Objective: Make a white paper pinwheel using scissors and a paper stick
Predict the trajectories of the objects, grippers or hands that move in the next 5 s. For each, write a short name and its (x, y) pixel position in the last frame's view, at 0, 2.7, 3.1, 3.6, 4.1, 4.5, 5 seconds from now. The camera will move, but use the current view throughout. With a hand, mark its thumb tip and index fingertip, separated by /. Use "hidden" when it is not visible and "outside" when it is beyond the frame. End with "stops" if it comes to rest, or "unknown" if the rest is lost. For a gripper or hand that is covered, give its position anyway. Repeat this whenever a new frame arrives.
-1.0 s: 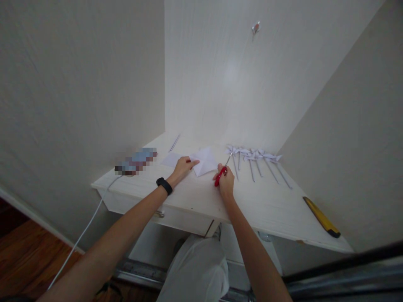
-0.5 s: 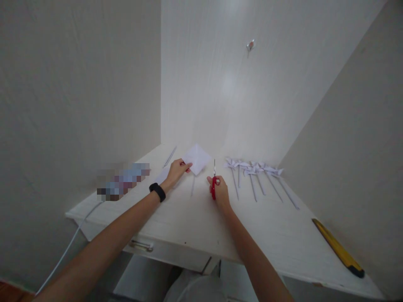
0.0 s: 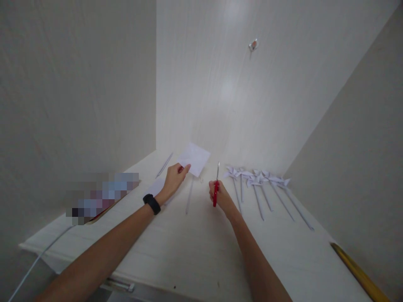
creased white paper square: (194, 159) (213, 179) (203, 171) (212, 175) (208, 169) (187, 155) (187, 151)
red-handled scissors: (217, 185) (226, 183) (214, 176) (202, 193) (206, 189) (209, 186) (197, 192)
left hand: (191, 165)/(185, 175) (213, 188)/(209, 195) (206, 179)/(198, 188) (208, 182)/(201, 190) (203, 176)/(200, 184) (185, 161)/(184, 171) (181, 157)/(180, 165)
right hand: (209, 184)/(213, 188) (231, 176)/(222, 175) (210, 184)/(215, 176) (203, 187)/(204, 185) unknown

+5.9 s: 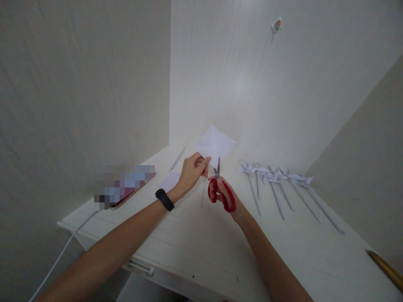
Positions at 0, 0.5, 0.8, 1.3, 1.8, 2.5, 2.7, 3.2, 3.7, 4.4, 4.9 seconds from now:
left hand: (213, 158)/(207, 166) (213, 158)/(208, 166) (215, 159)/(210, 166) (214, 159)/(209, 167) (214, 159)/(209, 167) (213, 159)/(208, 167) (214, 159)/(208, 167) (215, 160)/(209, 167) (215, 159)/(209, 166) (215, 161)/(211, 169) (217, 164)/(212, 175)

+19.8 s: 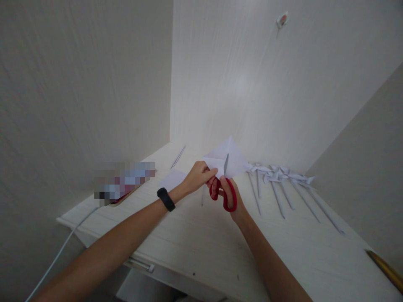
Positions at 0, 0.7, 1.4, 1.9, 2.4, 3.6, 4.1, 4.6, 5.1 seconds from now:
left hand: (216, 171)/(212, 182) (217, 171)/(212, 182) (217, 171)/(212, 182) (217, 172)/(213, 183) (218, 172)/(213, 183) (219, 173)/(213, 186) (220, 173)/(213, 187) (220, 173)/(213, 187) (212, 159)/(211, 166)

